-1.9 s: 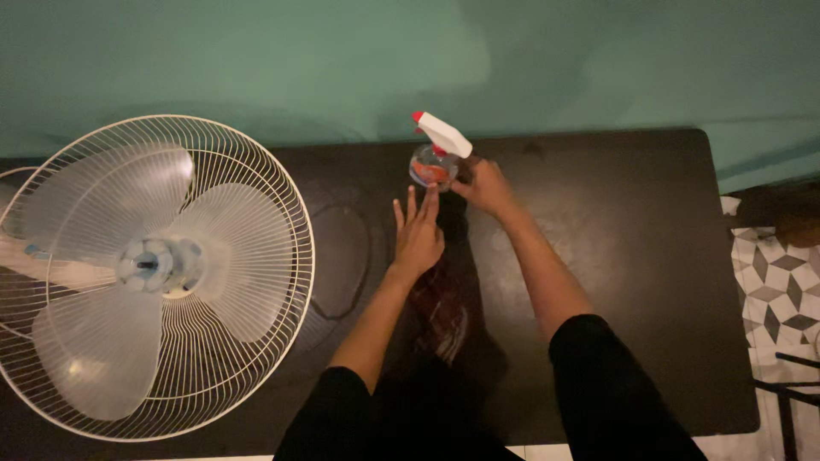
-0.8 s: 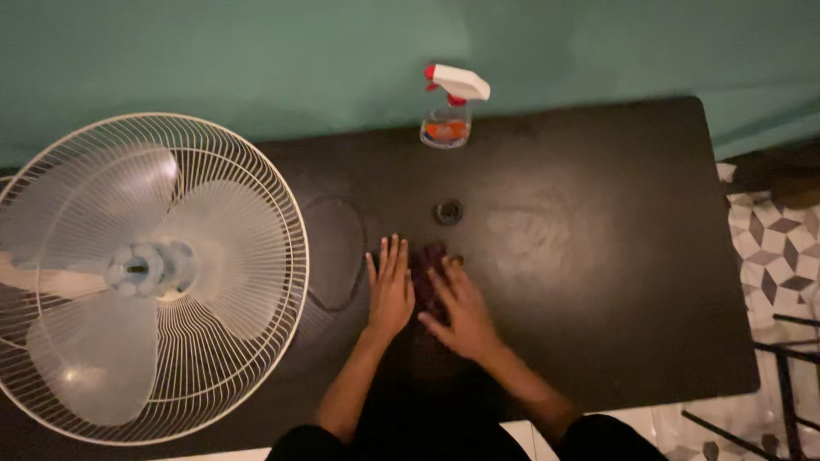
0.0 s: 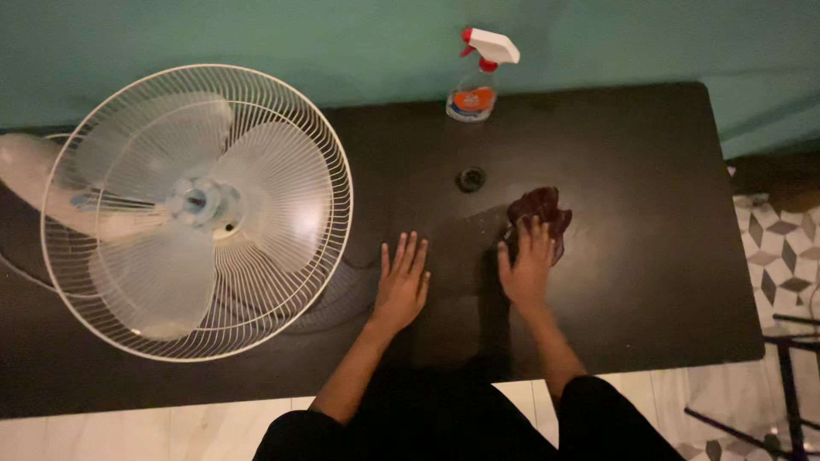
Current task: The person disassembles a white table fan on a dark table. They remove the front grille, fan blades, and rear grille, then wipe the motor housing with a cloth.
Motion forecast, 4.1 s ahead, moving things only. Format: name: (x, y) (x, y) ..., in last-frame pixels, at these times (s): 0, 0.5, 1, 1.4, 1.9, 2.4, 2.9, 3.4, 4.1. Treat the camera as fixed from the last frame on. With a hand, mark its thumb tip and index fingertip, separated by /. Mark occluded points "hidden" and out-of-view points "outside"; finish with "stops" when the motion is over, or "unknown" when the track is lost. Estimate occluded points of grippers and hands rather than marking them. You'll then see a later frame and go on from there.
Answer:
translucent three-blade fan propeller: (199, 202) (199, 202) (199, 202) (199, 202) (199, 202) (199, 202) (185, 184) stops
dark maroon cloth: (539, 220) (523, 224) stops
left hand: (427, 272)/(422, 239) (411, 281)/(407, 241) (288, 281)/(277, 233) (170, 247)/(146, 202) (157, 230)/(126, 182) (151, 233)/(121, 183) (141, 211)/(121, 170) (147, 212)/(123, 174) (166, 209)/(135, 157)
right hand: (502, 244)/(523, 219) (426, 245)/(429, 220) (317, 237)/(317, 208) (223, 233)/(225, 202) (222, 225)/(238, 188) (228, 224)/(255, 183) (253, 207)/(300, 174) (263, 216)/(299, 182) (255, 213)/(293, 178)

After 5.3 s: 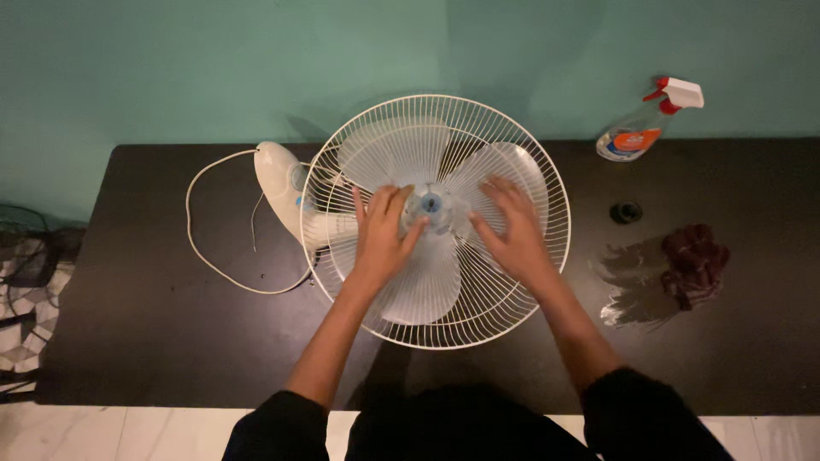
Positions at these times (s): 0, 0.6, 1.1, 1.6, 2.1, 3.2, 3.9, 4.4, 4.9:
left hand: (425, 222)/(410, 190) (430, 230)/(405, 188) (429, 231)/(409, 192) (433, 230)/(411, 186) (435, 223)/(413, 177) (433, 220)/(413, 184) (427, 216)/(413, 181) (435, 204)/(417, 173) (436, 200)/(418, 164)
right hand: (471, 218)/(481, 184) (429, 208)/(443, 182) (435, 205)/(449, 201) (437, 205)/(448, 199) (438, 193)/(451, 187) (538, 186)/(542, 167) (544, 183)/(532, 181) stops

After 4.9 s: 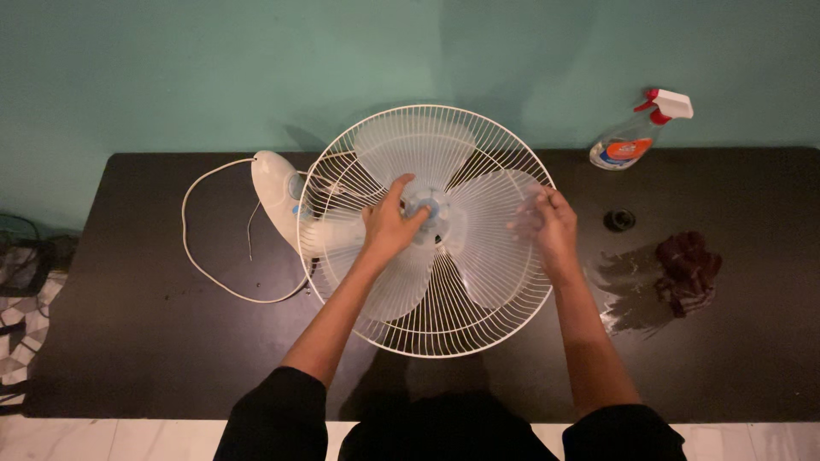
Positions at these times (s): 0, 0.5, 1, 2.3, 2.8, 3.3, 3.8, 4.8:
translucent three-blade fan propeller: (428, 211) (427, 211) (427, 211) (432, 205) (428, 201) (472, 206) (528, 227) (704, 248)
left hand: (429, 212)/(411, 176) (428, 212)/(409, 172) (428, 212)/(409, 170) (426, 200)/(410, 163) (425, 216)/(410, 176) (469, 281)/(441, 214) (510, 301)/(500, 243) (685, 303)/(681, 269)
right hand: (540, 196)/(529, 192) (542, 198)/(529, 191) (544, 202)/(533, 192) (553, 191)/(548, 182) (559, 200)/(552, 191) (612, 230)/(602, 220) (675, 281)/(664, 267) outside

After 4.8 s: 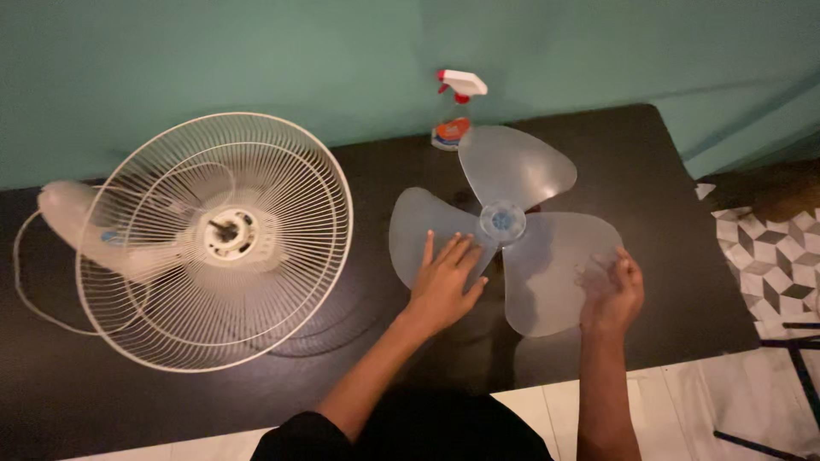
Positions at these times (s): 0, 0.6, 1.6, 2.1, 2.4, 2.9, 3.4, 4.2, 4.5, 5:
translucent three-blade fan propeller: (502, 223) (577, 206) (559, 197) (536, 200) (531, 188) stops
dark maroon cloth: (522, 244) (522, 244) (519, 282) (532, 329) (529, 314) (532, 324) (545, 316) stops
left hand: (482, 281)/(478, 248) (517, 257)/(515, 217) (509, 324)/(517, 294) (537, 404)/(554, 378) (520, 375)/(534, 348) (499, 368)/(510, 335) (443, 329)/(441, 291) (265, 310)/(254, 272) (215, 300)/(194, 262) (183, 285)/(147, 238)
right hand: (626, 260)/(618, 250) (664, 275)/(672, 267) (602, 272)/(613, 258) (548, 282)/(571, 267) (541, 310)/(568, 284) (527, 325)/(542, 299) (462, 302)/(471, 282) (291, 279)/(297, 253) (266, 278)/(274, 249) (250, 283)/(258, 245)

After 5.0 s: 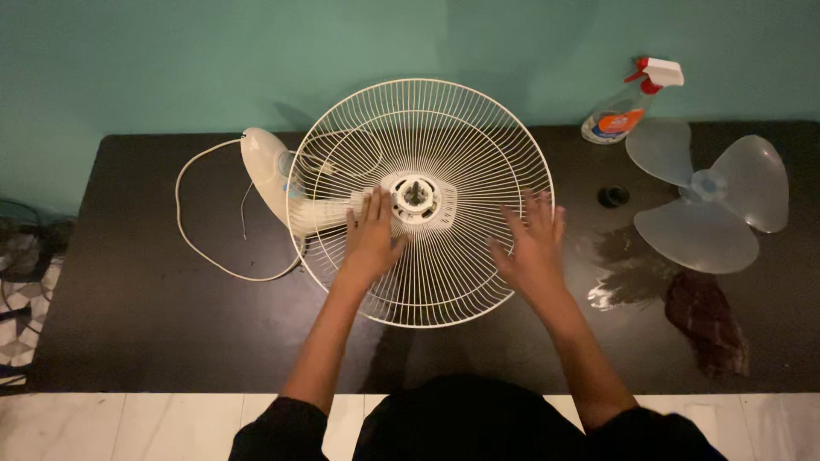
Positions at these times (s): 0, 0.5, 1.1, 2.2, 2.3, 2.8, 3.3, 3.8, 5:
right hand: (490, 241)/(503, 205) (410, 218)/(427, 180) (418, 218)/(430, 170) (425, 225)/(425, 174) (426, 225)/(425, 176) (425, 226)/(424, 176) (421, 219)/(432, 180) (429, 215)/(432, 172) (412, 217)/(433, 167)

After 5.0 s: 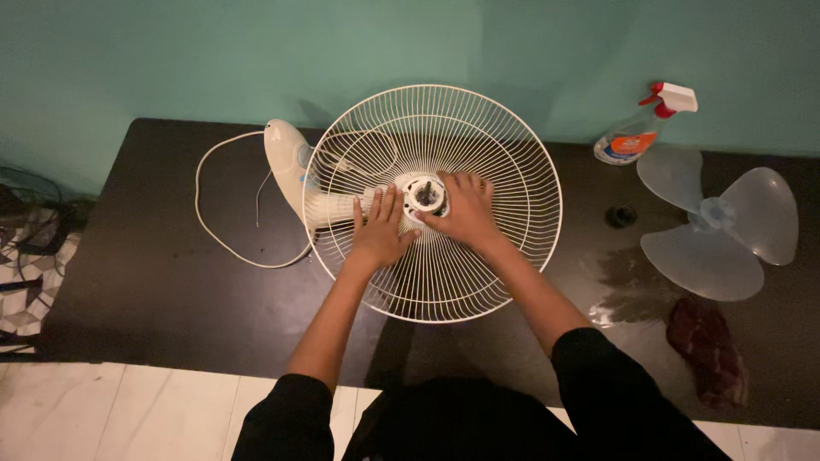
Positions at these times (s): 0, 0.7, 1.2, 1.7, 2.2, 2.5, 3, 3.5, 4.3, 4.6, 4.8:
right hand: (417, 218)/(442, 173) (426, 223)/(446, 172) (425, 219)/(447, 170) (431, 222)/(449, 171) (435, 220)/(445, 165) (433, 222)/(446, 168) (434, 224)/(446, 169) (426, 220)/(449, 170) stops

